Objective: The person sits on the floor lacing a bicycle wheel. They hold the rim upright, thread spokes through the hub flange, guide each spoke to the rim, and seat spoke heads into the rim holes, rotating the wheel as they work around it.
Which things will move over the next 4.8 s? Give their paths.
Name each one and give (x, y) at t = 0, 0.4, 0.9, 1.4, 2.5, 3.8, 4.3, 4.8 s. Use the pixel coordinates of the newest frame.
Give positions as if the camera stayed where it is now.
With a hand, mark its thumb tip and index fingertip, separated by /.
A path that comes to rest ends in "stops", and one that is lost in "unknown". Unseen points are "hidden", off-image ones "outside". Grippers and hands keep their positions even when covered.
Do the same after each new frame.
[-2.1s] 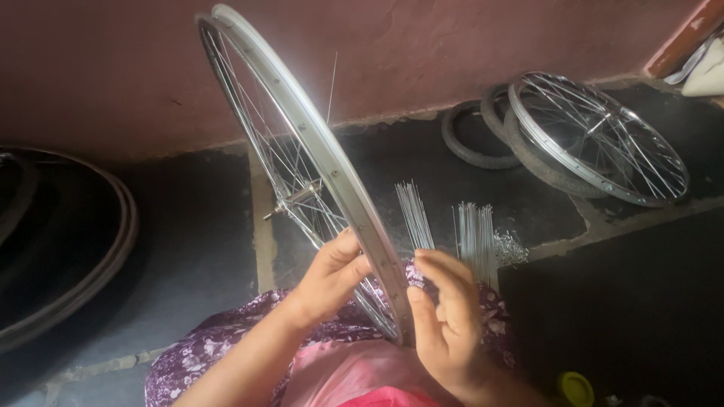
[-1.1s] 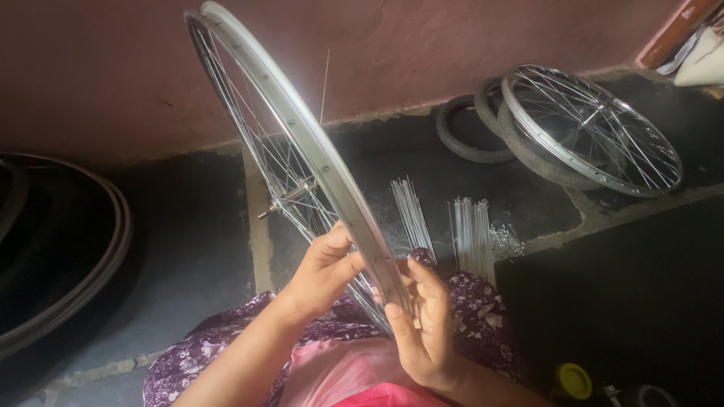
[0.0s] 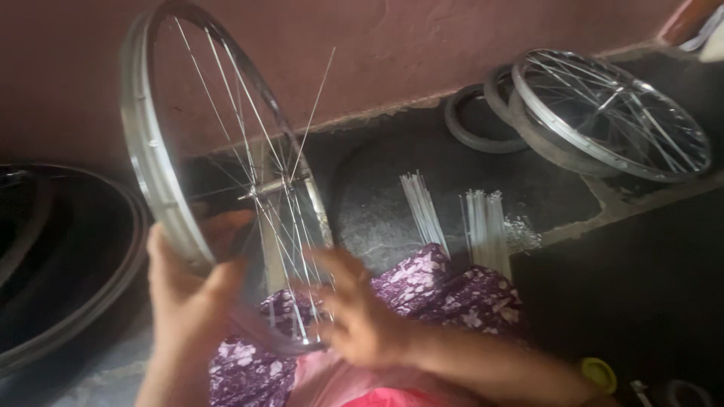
partly laced silver bicycle wheel: (243, 183) (238, 180) (255, 172) (279, 174) (284, 178) (257, 179) (268, 169) (280, 167)
left hand: (239, 260)/(197, 212) (194, 271)/(167, 212) (221, 266)/(206, 217) (254, 277)/(244, 245) (276, 234)/(251, 178) (192, 293)/(197, 253) (257, 254)/(265, 195) (296, 238)/(299, 204)
right hand: (313, 319)/(301, 272) (323, 140)/(352, 119) (280, 175)/(242, 147) (283, 178)/(288, 175) (286, 194)/(282, 197) (523, 257)/(533, 247) unknown

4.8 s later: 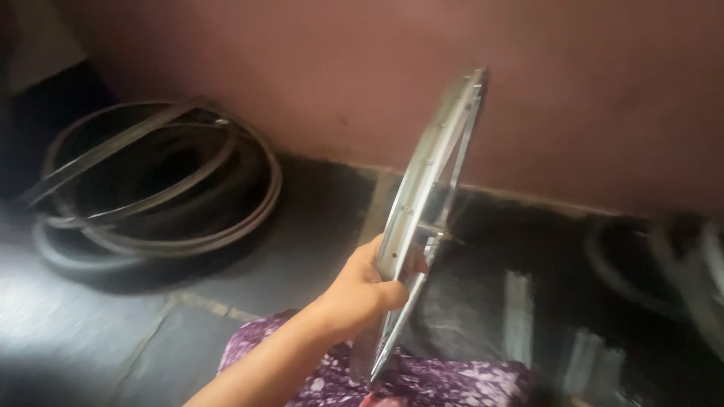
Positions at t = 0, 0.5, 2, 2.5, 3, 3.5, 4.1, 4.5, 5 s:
partly laced silver bicycle wheel: (421, 224) (454, 253) (450, 268) (449, 265) (445, 265) (442, 270) stops
left hand: (401, 296)/(419, 265) (509, 362)/(521, 336) (493, 363)/(504, 364) (495, 363)/(510, 361) (492, 361)/(508, 358) (488, 369)/(504, 374) (481, 367)/(495, 369) (482, 368)/(496, 374) (475, 368)/(492, 361)
right hand: (551, 379)/(565, 371) outside outside (519, 394)/(529, 389) (517, 403)/(519, 387) outside/(511, 391) outside outside outside

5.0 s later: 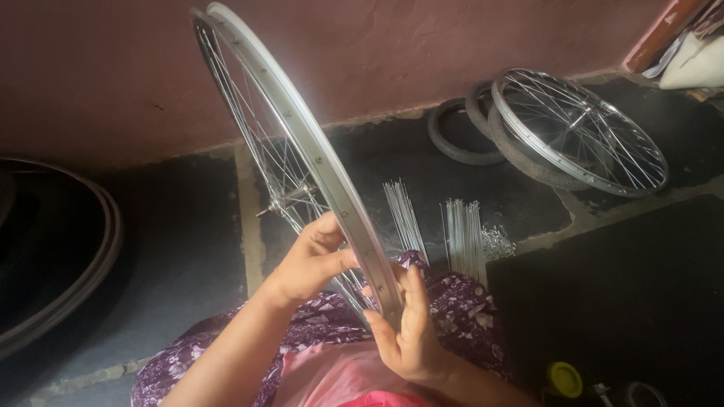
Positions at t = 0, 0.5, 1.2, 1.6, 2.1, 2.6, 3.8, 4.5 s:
partly laced silver bicycle wheel: (296, 190) (297, 191) (299, 181) (258, 174) (256, 165) (254, 163) (261, 171) (260, 178)
left hand: (358, 253)/(369, 241) (359, 251)/(371, 242) (337, 226)/(355, 218) (226, 252)/(211, 211) (174, 221)/(174, 183) (181, 192)/(178, 160) (208, 263)/(205, 229) (242, 257)/(208, 202)
right hand: (372, 312)/(413, 267) (372, 312)/(412, 266) (348, 308)/(378, 243) (311, 272)/(300, 244) (313, 241)/(297, 219) (311, 235)/(298, 217) (262, 161)/(271, 162) (254, 193)/(249, 194)

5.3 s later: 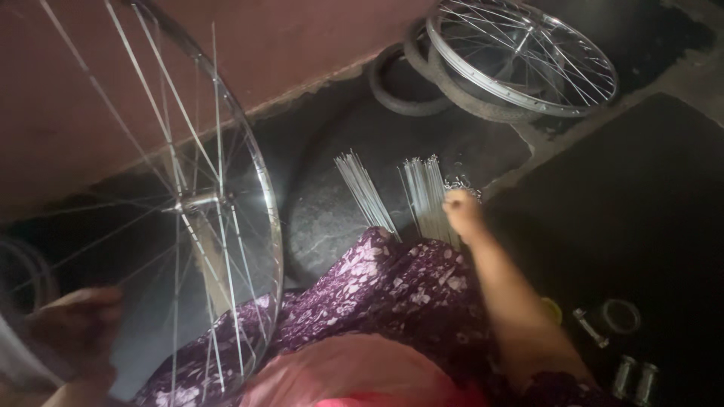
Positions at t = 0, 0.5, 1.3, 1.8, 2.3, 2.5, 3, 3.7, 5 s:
partly laced silver bicycle wheel: (158, 201) (163, 196) (172, 187) (216, 203) (219, 205) (222, 205) (210, 209) (216, 206) (197, 211)
right hand: (443, 202)/(445, 194) (481, 204)/(487, 197) (455, 210)/(444, 214) (333, 349)/(326, 340) (355, 340)/(353, 337) (359, 350)/(357, 345) (386, 284)/(379, 275) (322, 264)/(316, 255) (325, 284)/(303, 271)

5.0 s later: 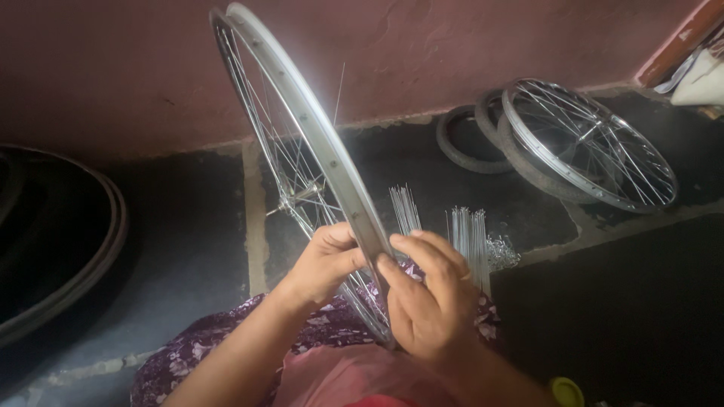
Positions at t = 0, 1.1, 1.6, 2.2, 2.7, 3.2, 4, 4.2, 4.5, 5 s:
partly laced silver bicycle wheel: (308, 188) (303, 191) (304, 190) (303, 188) (303, 188) (292, 176) (254, 177) (264, 179) stops
left hand: (371, 253)/(382, 243) (365, 251)/(379, 256) (363, 250)/(376, 251) (362, 253)/(372, 249) (362, 254)/(370, 248) (292, 237)/(317, 202) (198, 270)/(191, 223) (223, 269)/(214, 225) (232, 271)/(223, 229) (237, 292)/(226, 248)
right hand: (394, 275)/(385, 257) (376, 320)/(405, 278) (374, 318)/(404, 273) (370, 318)/(399, 271) (370, 317)/(396, 271) (311, 343)/(320, 263) (320, 134)/(333, 100) (271, 190)/(246, 162) (268, 192)/(234, 168) (270, 174)/(261, 175)

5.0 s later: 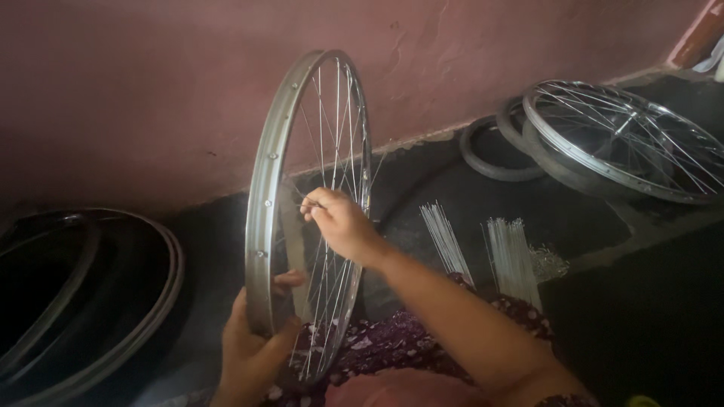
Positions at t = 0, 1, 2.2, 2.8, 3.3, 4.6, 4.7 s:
partly laced silver bicycle wheel: (311, 217) (306, 220) (321, 193) (336, 193) (353, 204) (351, 217) (351, 217)
left hand: (296, 323)/(282, 282) (282, 310)/(290, 263) (279, 288)/(286, 247) (340, 278)/(339, 251) (428, 282)/(429, 254) (411, 270)/(421, 266) (410, 268)/(420, 264)
right hand: (314, 208)/(306, 210) (338, 257)/(326, 242) (548, 268)/(557, 265) (518, 284)/(510, 287) (421, 371)/(420, 363) (492, 300)/(487, 287) (477, 288)/(478, 274)

